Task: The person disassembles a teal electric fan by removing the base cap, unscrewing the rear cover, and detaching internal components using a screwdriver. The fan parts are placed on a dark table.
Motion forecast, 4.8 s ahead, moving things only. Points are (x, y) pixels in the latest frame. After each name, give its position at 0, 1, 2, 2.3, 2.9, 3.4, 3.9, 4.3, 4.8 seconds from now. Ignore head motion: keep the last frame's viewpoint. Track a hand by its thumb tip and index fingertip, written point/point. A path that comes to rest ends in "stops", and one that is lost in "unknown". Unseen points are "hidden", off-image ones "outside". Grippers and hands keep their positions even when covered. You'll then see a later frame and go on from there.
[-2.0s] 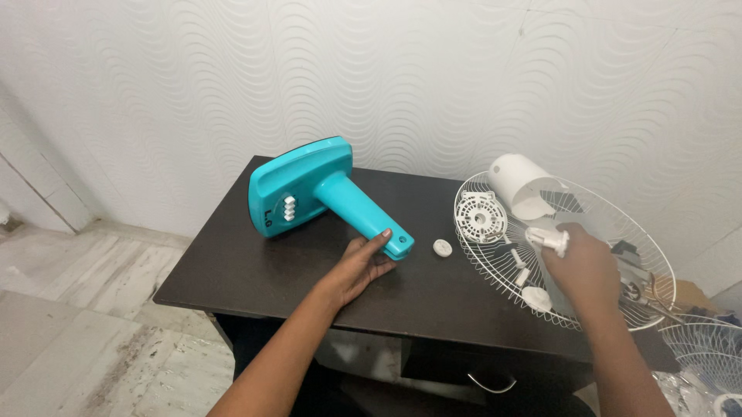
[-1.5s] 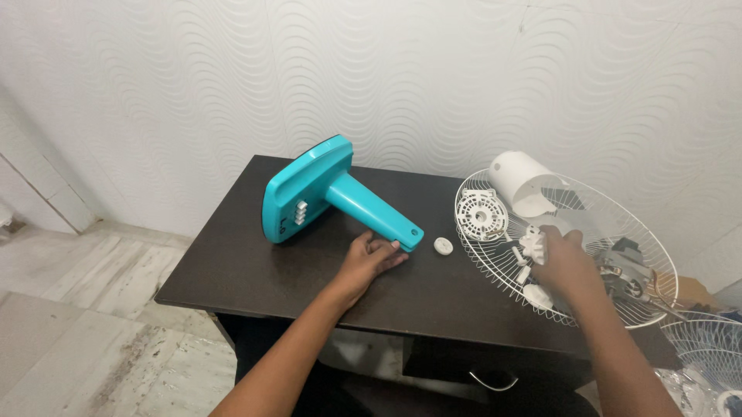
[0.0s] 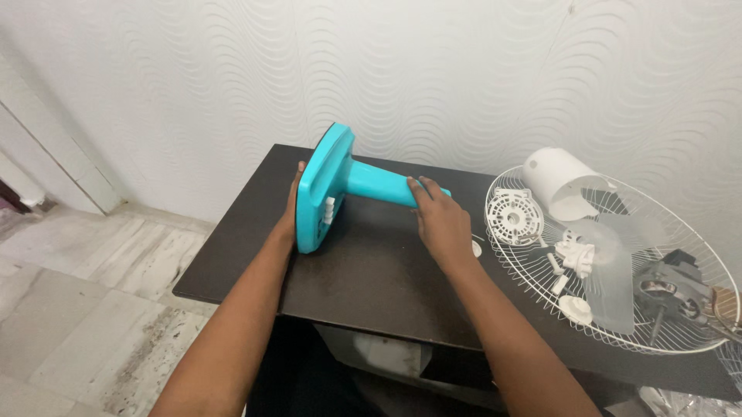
teal fan base with black underside: (330, 188) (353, 186) (381, 196) (397, 179) (413, 170) (411, 176) stops
yellow-handled screwdriver: (475, 236) hidden (452, 272) (447, 266) (449, 269) (433, 254) (424, 241) (426, 247) (423, 250)
small silver screw: hidden hidden (409, 252) (460, 200) (466, 201) (452, 212) (453, 210) (451, 211) (452, 217)
left hand: (308, 164)/(330, 174) (336, 174)/(324, 149) (334, 181)/(325, 165) (366, 199)/(346, 170) (394, 186)/(387, 169) (396, 193)/(380, 166) (404, 202)/(392, 179) stops
right hand: (414, 210)/(411, 178) (339, 234)/(369, 203) (428, 233)/(444, 221) (422, 223)/(424, 243) (435, 233)/(425, 240) (443, 233)/(444, 234) (419, 247)/(419, 236) (422, 252)/(416, 237) (420, 256)/(415, 240)

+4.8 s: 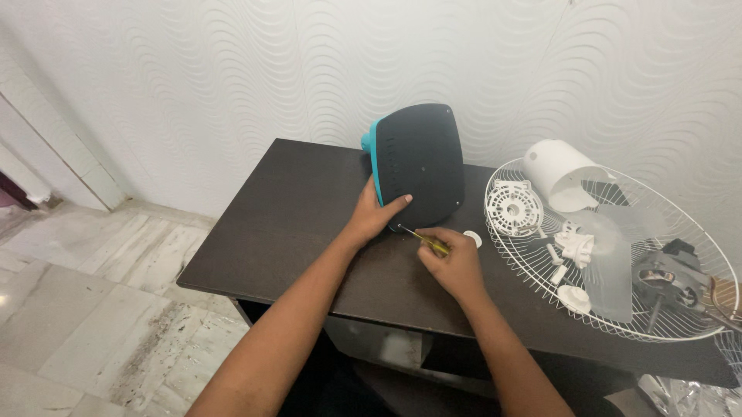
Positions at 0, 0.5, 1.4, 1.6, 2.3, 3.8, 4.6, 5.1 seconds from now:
yellow-handled screwdriver: (428, 241) (416, 238) stops
right hand: (424, 248)/(420, 232) (414, 239)/(418, 235) (412, 243)/(422, 243) (410, 247)/(418, 239) (424, 247)/(412, 235) (409, 247)/(415, 239) (405, 251)/(413, 241) (405, 253)/(415, 236)

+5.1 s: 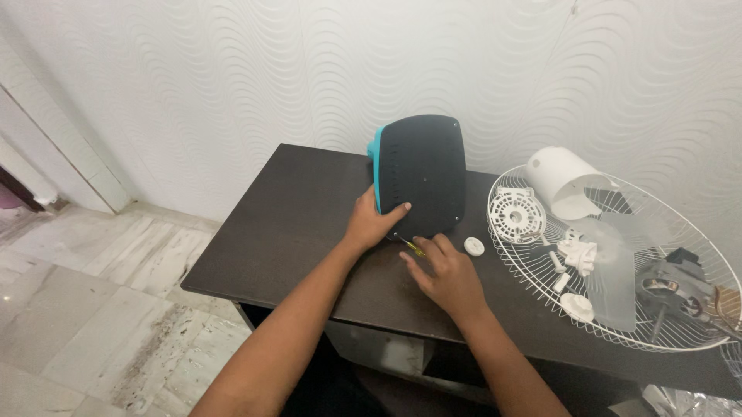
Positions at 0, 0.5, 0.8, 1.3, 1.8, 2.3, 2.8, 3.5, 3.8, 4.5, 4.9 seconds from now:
right hand: (407, 259)/(417, 243) (408, 250)/(423, 246) (414, 251)/(416, 244) (407, 250)/(423, 247) (410, 245)/(422, 248) (411, 246)/(423, 249) (411, 248)/(419, 249) (417, 253)/(418, 242) (417, 255)/(423, 249) (394, 244)/(405, 240) (405, 249)/(410, 242)

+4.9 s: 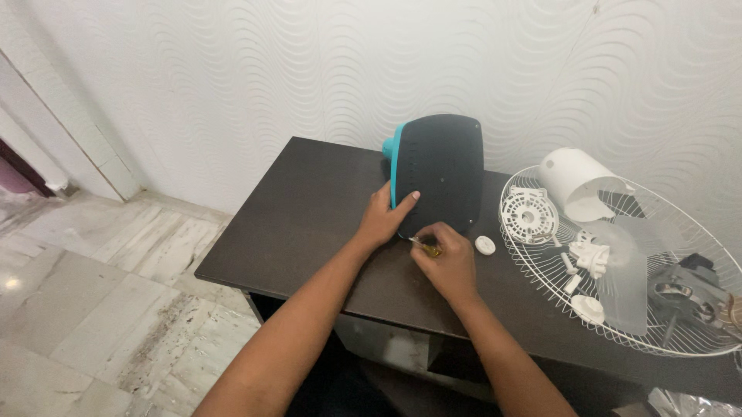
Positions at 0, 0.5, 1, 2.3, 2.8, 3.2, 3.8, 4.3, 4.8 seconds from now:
teal fan base with black underside: (438, 176) (408, 158) (425, 166) (439, 180) stops
yellow-handled screwdriver: (428, 248) (469, 246) (456, 248) (447, 249) (447, 250) (437, 248) stops
small silver screw: (471, 221) (410, 218) (409, 223) (416, 233) stops
left hand: (416, 194)/(413, 189) (372, 167)/(355, 166) (401, 182)/(390, 176) (425, 206)/(410, 177) stops
right hand: (416, 245)/(422, 238) (457, 243)/(457, 237) (446, 254)/(455, 253) (444, 250)/(441, 240) (443, 252)/(441, 243) (437, 251)/(443, 252) (435, 249)/(447, 255) (435, 250)/(443, 253) (433, 251)/(441, 247)

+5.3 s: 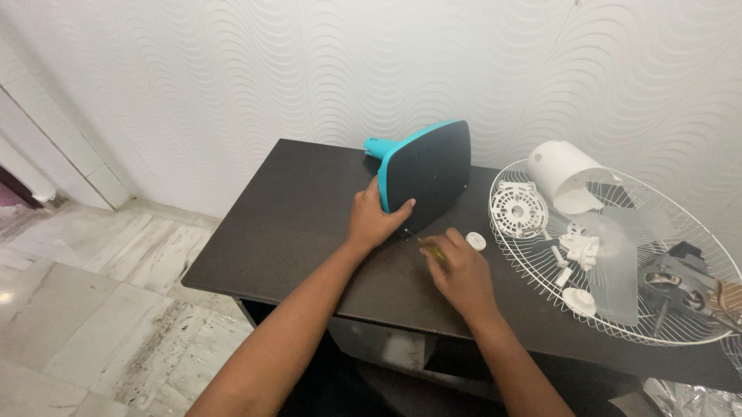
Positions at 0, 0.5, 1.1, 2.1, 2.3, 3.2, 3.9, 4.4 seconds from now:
yellow-handled screwdriver: (430, 249) (430, 248) (429, 248) (426, 244) (430, 248) (426, 248) (472, 238) (465, 239)
left hand: (413, 201)/(397, 177) (412, 201)/(396, 175) (411, 202)/(395, 179) (413, 201)/(396, 175) (413, 202)/(397, 175) (417, 204)/(408, 203) (410, 196)/(403, 197) (404, 192)/(398, 189)
right hand: (423, 251)/(426, 243) (425, 248)/(434, 237) (424, 252)/(427, 243) (425, 247)/(424, 240) (429, 251)/(429, 239) (416, 256)/(421, 241) (452, 237)/(454, 234) (449, 237)/(449, 230)

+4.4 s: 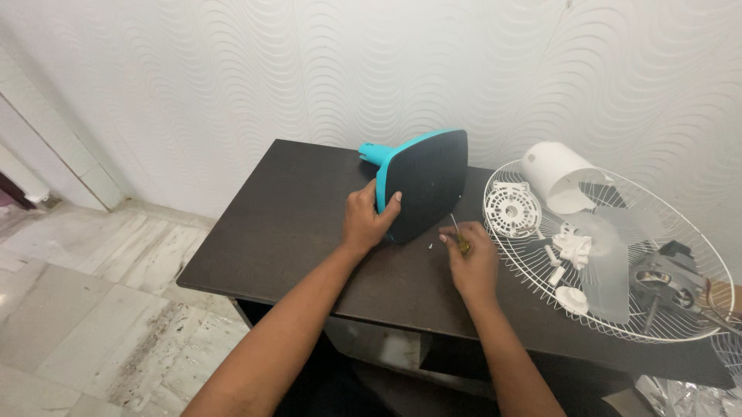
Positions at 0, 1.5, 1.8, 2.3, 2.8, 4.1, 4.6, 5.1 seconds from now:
teal fan base with black underside: (422, 183) (381, 163) (392, 162) (376, 134) (364, 141) (387, 172) stops
yellow-handled screwdriver: (460, 239) (459, 240) (464, 236) (470, 217) (473, 221) (404, 259) (405, 259) (400, 255)
left hand: (399, 192)/(393, 190) (352, 174)/(311, 149) (365, 174)/(347, 168) (364, 160)/(326, 142) (338, 147)/(326, 142) (379, 224)/(366, 222) (380, 227)/(365, 225) (384, 223)/(370, 221)
right hand: (444, 237)/(444, 230) (453, 241)/(455, 228) (454, 242)/(460, 221) (457, 219)/(466, 197) (472, 225)/(472, 203) (400, 262)/(400, 251) (395, 257)/(397, 251) (397, 259)/(405, 256)

